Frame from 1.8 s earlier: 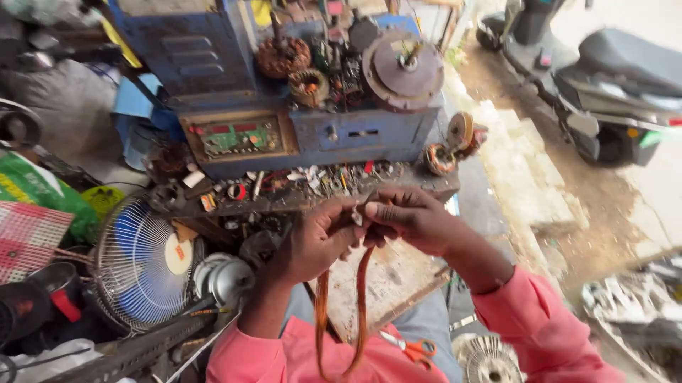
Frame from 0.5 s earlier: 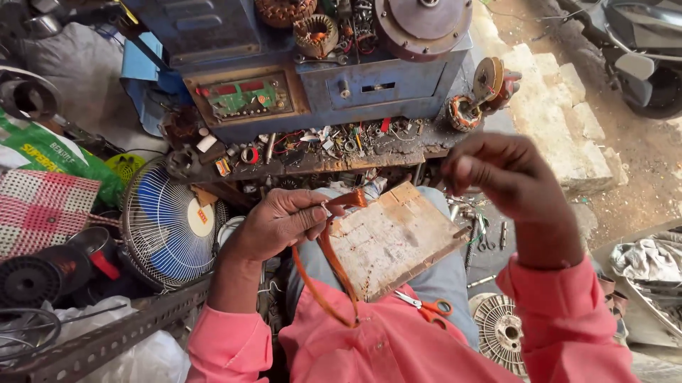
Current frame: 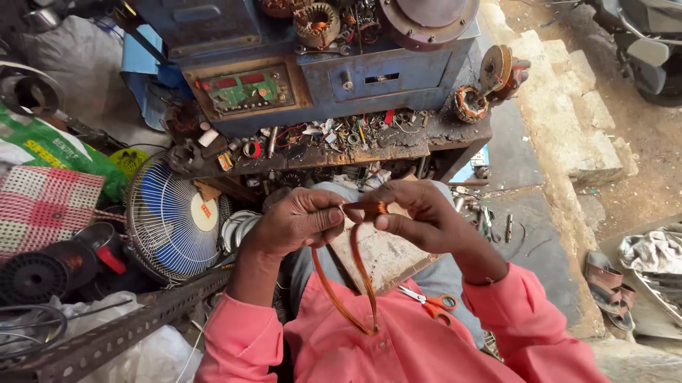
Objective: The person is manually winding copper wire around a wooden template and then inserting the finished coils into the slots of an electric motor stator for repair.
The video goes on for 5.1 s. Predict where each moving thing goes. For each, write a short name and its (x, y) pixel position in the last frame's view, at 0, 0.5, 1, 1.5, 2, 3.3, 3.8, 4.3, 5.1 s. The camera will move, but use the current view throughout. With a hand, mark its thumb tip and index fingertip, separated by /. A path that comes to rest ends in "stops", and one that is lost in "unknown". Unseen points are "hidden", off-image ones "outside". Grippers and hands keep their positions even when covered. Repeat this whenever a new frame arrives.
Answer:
copper wire coil loop: (350, 266) (367, 262) (371, 263) (360, 261) (353, 257) hidden (323, 248) (359, 268) (375, 275)
left hand: (340, 215)/(356, 219) (357, 209)/(367, 191) (355, 210)/(359, 199) (361, 208)/(360, 197) (342, 194)/(343, 194) unknown
right hand: (374, 226)/(361, 198) (379, 217)/(375, 222) (384, 217)/(375, 223) (384, 211)/(372, 226) (374, 229)/(363, 207) (453, 253)/(479, 219) (464, 228)/(479, 196) (359, 226)/(348, 221) (355, 235)/(345, 244)

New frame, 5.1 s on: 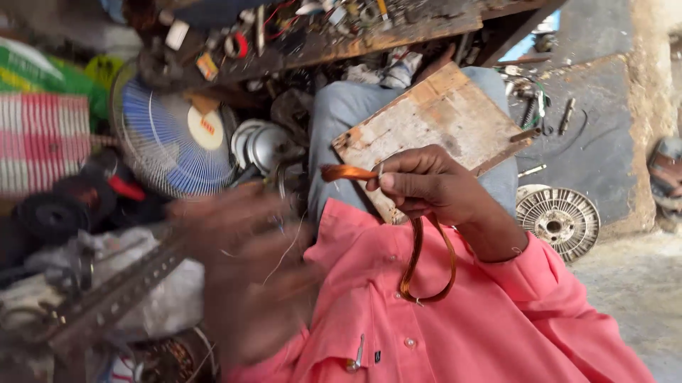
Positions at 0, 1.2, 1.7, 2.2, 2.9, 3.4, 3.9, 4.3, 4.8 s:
copper wire coil loop: (410, 229) (422, 237) (423, 242) (421, 242) (420, 243) (420, 240) stops
left hand: (278, 246)/(244, 218) (336, 190)/(352, 171) (346, 197)/(363, 172) (356, 194)/(366, 169) (369, 189)/(369, 176) (353, 208)/(355, 188) (355, 203)/(353, 184) (355, 204)/(357, 188) (368, 197)/(368, 186)
right hand: (387, 181)/(374, 191) (388, 186)/(374, 197) (385, 186)/(365, 193) (384, 191)/(370, 204) (386, 191)/(368, 199) (388, 189)/(367, 192) (388, 189)/(365, 191) (390, 188)/(366, 191) (396, 194)/(381, 198)

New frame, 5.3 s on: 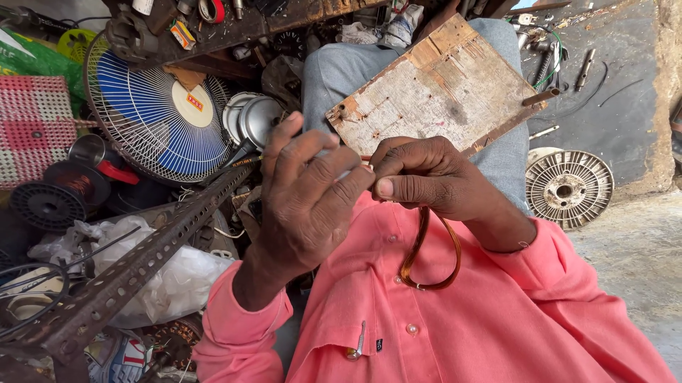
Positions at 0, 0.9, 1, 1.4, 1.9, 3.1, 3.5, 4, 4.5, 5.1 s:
copper wire coil loop: (418, 226) (409, 218) (410, 218) (410, 217) (411, 216) (414, 216) (416, 219) (415, 218) (401, 219) (410, 209)
left hand: (362, 183)/(365, 165) (351, 204)/(351, 174) (352, 205)/(352, 174) (356, 208)/(356, 174) (359, 210)/(361, 171) (354, 199)/(360, 166) (358, 187)/(363, 167) (356, 196)/(362, 150) (333, 211)/(357, 140) (334, 184)/(355, 138)
right hand: (384, 188)/(380, 195) (382, 195)/(382, 181) (383, 195)/(382, 180) (380, 194)/(379, 178) (382, 197)/(379, 177) (389, 191)/(376, 167) (391, 184)/(376, 171) (417, 155)/(408, 153) (431, 122)/(422, 119) (394, 163)/(381, 164)

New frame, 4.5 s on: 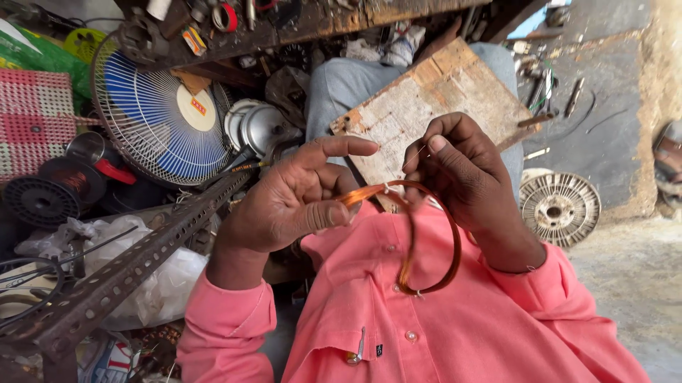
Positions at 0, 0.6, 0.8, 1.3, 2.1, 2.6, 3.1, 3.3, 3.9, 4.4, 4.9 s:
copper wire coil loop: (410, 229) (416, 221) (430, 230) (433, 231) (415, 218) (389, 169) (367, 139) (368, 132) (420, 113) (516, 99) (483, 112)
left hand: (346, 217)/(371, 152) (348, 192)/(368, 150) (380, 207)/(390, 168) (366, 201)/(368, 191) (342, 194)/(350, 187) (311, 160)/(322, 112) (287, 150)/(286, 87) (288, 150)/(284, 87) (286, 76)/(287, 47) (413, 70)/(427, 37) (403, 80)/(420, 41)
right hand: (439, 140)/(430, 137) (402, 176)/(388, 177) (398, 177)/(387, 180) (399, 183)/(389, 187) (397, 171)/(395, 177) (472, 101)/(375, 136) (469, 153)/(429, 107) (445, 154)/(435, 130) (578, 115)/(558, 121) (583, 105)/(652, 61) (461, 84)/(450, 76)

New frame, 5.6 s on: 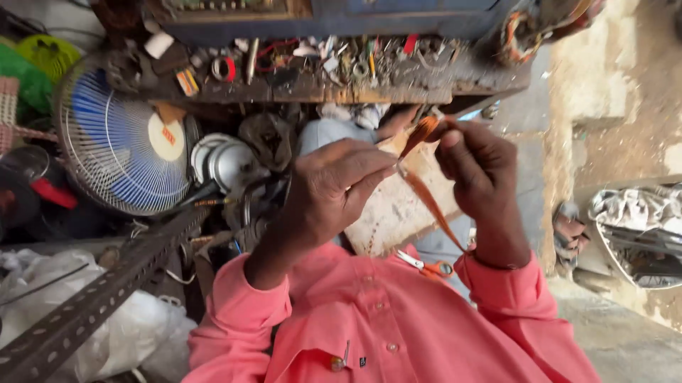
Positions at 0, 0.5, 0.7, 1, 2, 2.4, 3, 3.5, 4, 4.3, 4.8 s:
copper wire coil loop: (426, 186) (429, 184) (424, 193) (419, 196) (518, 213) (574, 271) (545, 262) (486, 277) (466, 275) (451, 264) (437, 245)
small grey stator with copper coils: outside outside outside outside outside outside (390, 86) (396, 211) (388, 198) (389, 194) (383, 191)
left hand: (388, 174)/(385, 151) (383, 191)/(384, 161) (364, 155)/(357, 141) (391, 173)/(371, 97) (367, 93)/(389, 42) outside (309, 68)/(329, 58) (370, 207)/(374, 205) (352, 192)/(354, 204) (353, 193)/(357, 202) (354, 206)/(353, 209)
right hand: (452, 136)/(435, 131) (448, 140)/(429, 136) (439, 148)/(422, 149) (415, 159)/(404, 157) (458, 198)/(448, 193) (539, 221)/(529, 212) (503, 217)/(500, 210) (435, 244)/(434, 245) (415, 242)/(413, 241) (394, 238)/(396, 246) (383, 246)/(389, 250)

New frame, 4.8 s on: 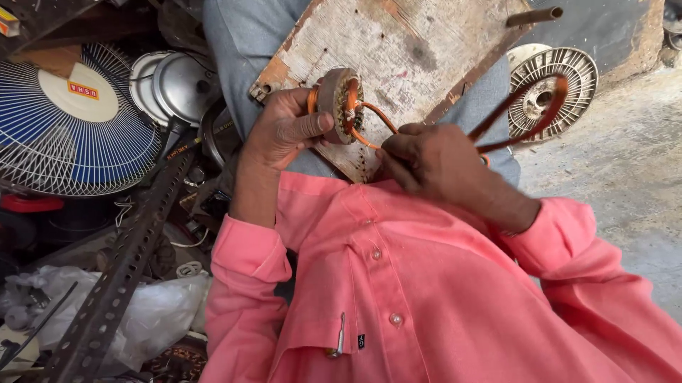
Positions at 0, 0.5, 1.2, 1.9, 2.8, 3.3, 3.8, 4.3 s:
copper wire coil loop: (464, 133) (475, 105) (506, 104) (504, 110) (494, 110) (540, 102) (485, 114) (495, 113)
small grey stator with copper coils: (339, 105) (353, 113) (374, 128) (382, 128) (370, 132) (377, 136) (366, 143) (369, 148)
left hand: (327, 118)/(333, 116) (347, 147)/(350, 123) (374, 163)/(384, 129) (380, 154)/(380, 135) (370, 158)/(378, 124) (372, 167)/(377, 139) (351, 158)/(358, 146) (356, 165)/(368, 149)
right hand: (386, 157)/(396, 157) (404, 156)/(400, 149) (448, 177)/(419, 153) (442, 160)/(409, 137) (435, 156)/(416, 135) (492, 131)/(485, 119) (439, 138)/(436, 135) (482, 133)/(450, 136)

